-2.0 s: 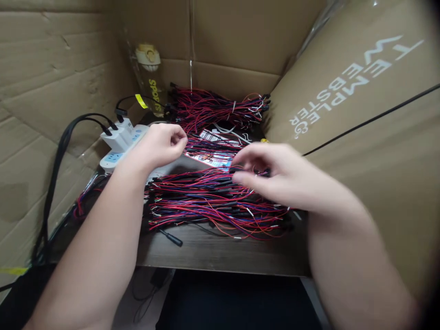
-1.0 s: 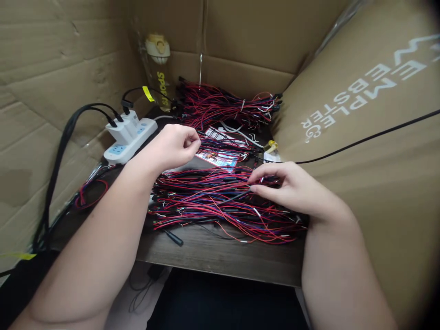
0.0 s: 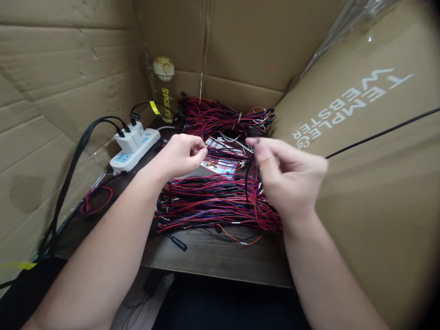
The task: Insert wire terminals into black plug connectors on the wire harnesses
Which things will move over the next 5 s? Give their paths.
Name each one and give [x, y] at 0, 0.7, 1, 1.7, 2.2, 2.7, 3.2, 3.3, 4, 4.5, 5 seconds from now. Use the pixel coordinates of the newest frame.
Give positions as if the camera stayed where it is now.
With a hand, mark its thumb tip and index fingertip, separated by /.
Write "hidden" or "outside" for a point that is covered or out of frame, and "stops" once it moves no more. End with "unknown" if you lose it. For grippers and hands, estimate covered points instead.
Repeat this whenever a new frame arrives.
red, blue and black wire harness with black plug: [253, 179] [332, 120] [220, 168] [222, 160] [212, 141] [238, 178] [236, 178] [237, 177] [239, 174] [244, 168] [237, 172]
left hand: [206, 153]/[205, 158] [229, 167]/[221, 176] [208, 126]/[220, 170] [170, 106]/[171, 129] [157, 100]/[148, 121] [226, 155]/[225, 144] [238, 179]/[232, 186] [236, 176]/[233, 180] [236, 171]/[228, 174] [224, 170]/[222, 172] [231, 168]/[230, 171]
right hand: [263, 144]/[252, 142] outside/[354, 22] [220, 168]/[223, 174] [289, 184]/[246, 177] [251, 189]/[246, 186] [243, 199]/[233, 173] [233, 189]/[237, 181] [235, 185]/[242, 189] [245, 181]/[238, 173] [264, 166]/[259, 159] [244, 172]/[238, 175]

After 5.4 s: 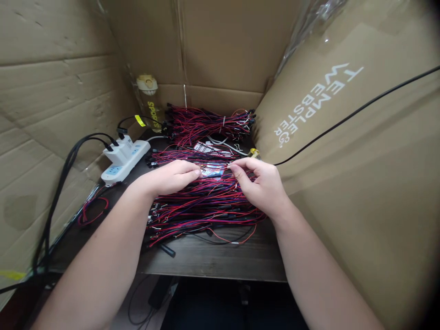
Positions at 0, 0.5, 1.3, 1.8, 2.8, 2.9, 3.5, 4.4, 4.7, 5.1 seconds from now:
red, blue and black wire harness with black plug: [217, 169] [217, 170] [215, 172] [213, 171] [224, 175] [223, 172] [222, 172] [223, 168] [227, 170] [228, 171]
left hand: [202, 172]/[200, 183] [202, 186]/[197, 176] [203, 171]/[198, 174] [204, 165]/[198, 164] [216, 174]/[218, 174] [214, 170]/[214, 171] [218, 171]/[217, 174] [206, 168]/[211, 171] [216, 176]/[218, 173] [216, 168]/[219, 175]
right hand: [231, 166]/[227, 169] [236, 170]/[233, 171] [238, 181]/[235, 183] [228, 181]/[230, 182] [232, 182]/[228, 179] [230, 180]/[229, 180] [232, 178]/[224, 172] [233, 168]/[234, 173] [234, 167]/[236, 172] [238, 170]/[237, 171]

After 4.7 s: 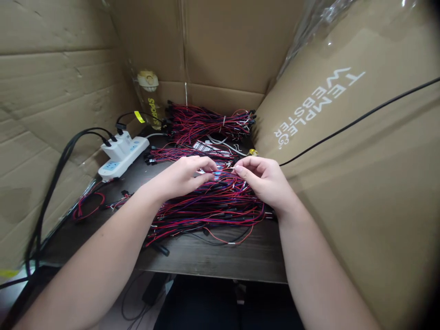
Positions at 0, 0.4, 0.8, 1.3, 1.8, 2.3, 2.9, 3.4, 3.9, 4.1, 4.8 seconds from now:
red, blue and black wire harness with black plug: [225, 171] [225, 171] [225, 172] [220, 175] [217, 173] [218, 171] [221, 175] [222, 171] [218, 170] [216, 171] [218, 174]
left hand: [213, 176]/[216, 173] [214, 168]/[217, 175] [213, 166]/[219, 168] [213, 167]/[216, 164] [211, 162]/[211, 158] [213, 161]/[214, 162] [222, 173]/[221, 174] [215, 172]/[213, 171] [216, 172]/[208, 175] [217, 172]/[209, 174] [217, 185]/[211, 183]
right hand: [232, 168]/[234, 173] [236, 170]/[235, 172] [241, 170]/[240, 173] [234, 182]/[228, 183] [229, 184]/[222, 183] [227, 179]/[224, 183] [227, 176]/[219, 179] [232, 172]/[228, 178] [227, 177]/[220, 167] [222, 178]/[214, 171] [225, 171]/[221, 173]

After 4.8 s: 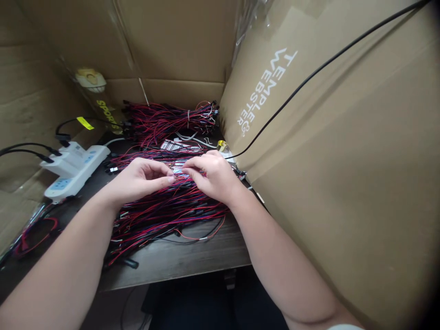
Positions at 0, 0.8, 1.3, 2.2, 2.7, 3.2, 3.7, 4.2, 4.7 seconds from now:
red, blue and black wire harness with black plug: [179, 173] [174, 172] [179, 170] [168, 172] [169, 171] [174, 173] [172, 175] [170, 173] [168, 178]
left hand: [178, 184]/[174, 183] [175, 178]/[174, 180] [162, 170]/[165, 176] [160, 177]/[160, 170] [156, 171]/[158, 162] [149, 173]/[155, 164] [151, 174]/[157, 159] [159, 173]/[162, 164] [159, 175]/[162, 165]
right hand: [185, 168]/[182, 171] [181, 173]/[178, 175] [195, 165]/[191, 171] [181, 176]/[180, 179] [184, 174]/[182, 178] [192, 173]/[192, 178] [184, 178]/[183, 180] [179, 178]/[177, 178] [179, 183]/[176, 186]

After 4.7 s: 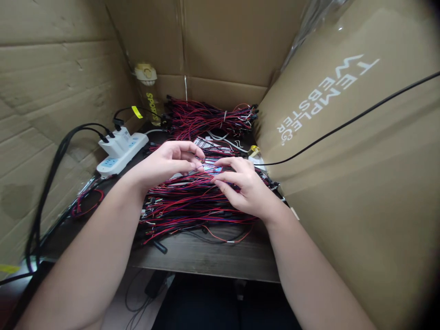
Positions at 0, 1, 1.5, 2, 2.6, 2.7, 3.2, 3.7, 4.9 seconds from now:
red, blue and black wire harness with black plug: [207, 174] [201, 179] [198, 178] [199, 178] [207, 175] [210, 174] [210, 171] [210, 172] [210, 168]
left hand: [201, 170]/[204, 161] [198, 172]/[210, 165] [194, 183]/[196, 185] [194, 183]/[199, 184] [211, 178]/[212, 174] [212, 177]/[212, 174] [216, 176]/[216, 169] [220, 174]/[215, 170] [210, 169]/[221, 168]
right hand: [217, 181]/[212, 184] [204, 184]/[197, 185] [208, 180]/[203, 173] [209, 180]/[204, 174] [208, 175]/[213, 174] [207, 176]/[216, 176] [214, 174]/[214, 179] [210, 172]/[219, 171] [213, 174]/[213, 151]

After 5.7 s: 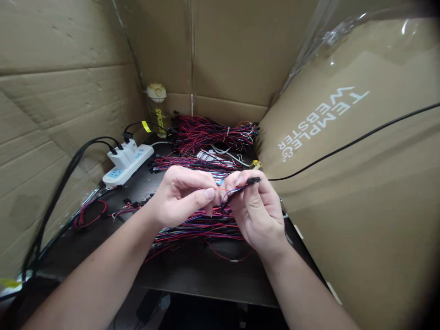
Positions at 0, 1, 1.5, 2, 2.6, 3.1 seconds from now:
red, blue and black wire harness with black plug: [230, 192] [230, 192] [242, 191] [240, 187] [241, 192] [243, 188]
left hand: [219, 194]/[218, 212] [217, 184]/[221, 194] [224, 186]/[228, 193] [217, 183]/[218, 193] [226, 190]/[227, 194] [227, 194]/[230, 193]
right hand: [248, 185]/[236, 186] [213, 204]/[224, 205] [242, 178]/[235, 198] [235, 192]/[233, 189] [235, 195]/[238, 200] [234, 189]/[246, 202]

